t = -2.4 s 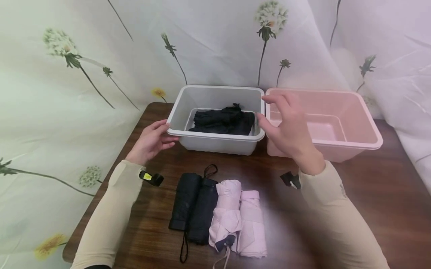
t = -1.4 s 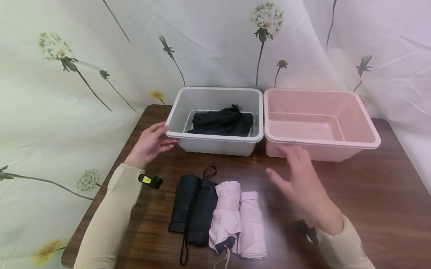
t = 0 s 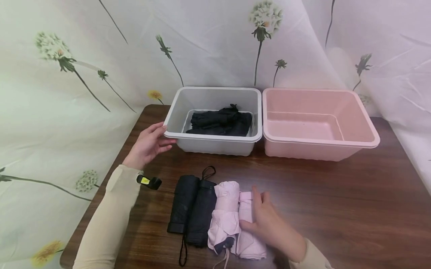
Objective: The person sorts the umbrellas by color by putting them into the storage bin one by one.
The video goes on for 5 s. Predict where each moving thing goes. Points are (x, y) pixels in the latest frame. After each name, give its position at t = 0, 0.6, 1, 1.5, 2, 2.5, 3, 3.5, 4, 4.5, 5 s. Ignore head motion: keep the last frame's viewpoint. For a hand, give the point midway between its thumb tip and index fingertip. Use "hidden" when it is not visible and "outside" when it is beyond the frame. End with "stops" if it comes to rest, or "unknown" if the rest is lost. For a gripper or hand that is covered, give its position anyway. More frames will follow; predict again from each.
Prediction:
folded pink umbrella: (251, 226) (258, 220) (264, 216) (263, 215) (262, 216) (263, 216) (265, 210) (271, 200) (278, 189) (286, 175) (295, 157)
right hand: (237, 202) (245, 198) (252, 194) (250, 201) (252, 200) (251, 199) (252, 193) (261, 182) (269, 173) (276, 158) (287, 141)

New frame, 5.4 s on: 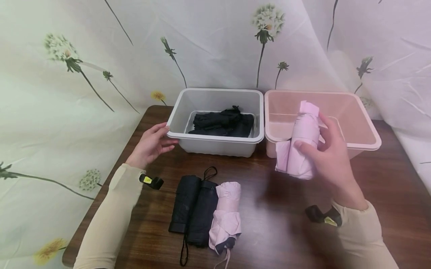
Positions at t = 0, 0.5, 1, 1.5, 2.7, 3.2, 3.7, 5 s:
folded pink umbrella: (304, 140) (310, 122) (306, 115) (301, 110) (285, 130) stops
right hand: (297, 127) (303, 109) (302, 100) (293, 97) (288, 105) (282, 110) (265, 133) (217, 191)

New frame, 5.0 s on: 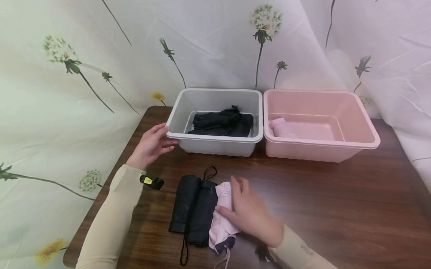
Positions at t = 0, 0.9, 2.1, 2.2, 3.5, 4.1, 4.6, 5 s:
folded pink umbrella with wrist loop: (225, 217) (234, 214) (241, 210) (241, 210) (243, 207) (249, 192) (261, 174) (272, 164)
right hand: (216, 191) (223, 194) (227, 197) (228, 197) (232, 193) (238, 178) (252, 162) (264, 151)

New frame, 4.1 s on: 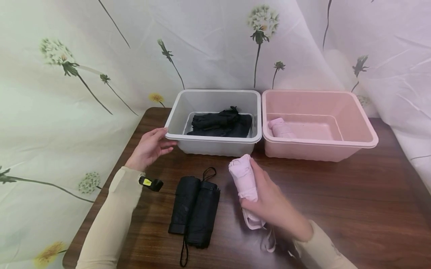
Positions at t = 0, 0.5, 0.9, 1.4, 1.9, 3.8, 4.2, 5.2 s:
folded pink umbrella with wrist loop: (248, 192) (260, 175) (271, 164) (284, 149) (300, 135) hidden (328, 109) (328, 109)
right hand: (237, 178) (251, 162) (263, 152) (273, 140) (289, 127) unknown

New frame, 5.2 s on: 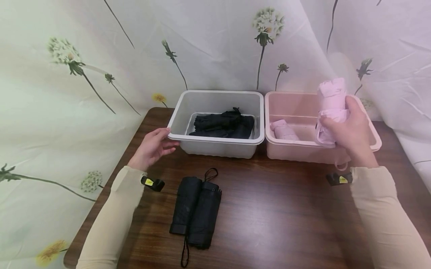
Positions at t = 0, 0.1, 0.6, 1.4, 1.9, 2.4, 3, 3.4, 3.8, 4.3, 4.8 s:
folded pink umbrella with wrist loop: (332, 111) (332, 111) (331, 111) (310, 131) stops
folded black umbrella: (205, 215) (205, 215) (205, 215) (205, 215) (205, 215) (205, 215) (205, 215) (205, 215) (205, 215) (206, 217) (210, 224)
right hand: (321, 109) (321, 110) (322, 111) (320, 113) (309, 113) (280, 122) (226, 171) (204, 199) (199, 208) (198, 211) (203, 218)

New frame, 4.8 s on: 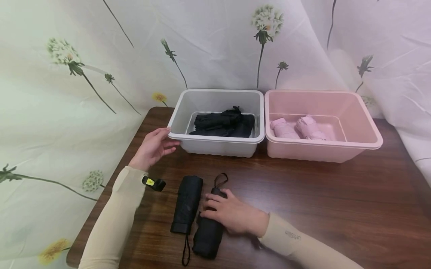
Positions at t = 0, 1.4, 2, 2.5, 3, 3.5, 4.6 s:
folded black umbrella: (211, 223) (214, 231) (214, 231) (212, 226) (211, 208) (231, 170) (279, 103)
right hand: (204, 217) (209, 231) (207, 233) (203, 225) (202, 207) (216, 174) (263, 103)

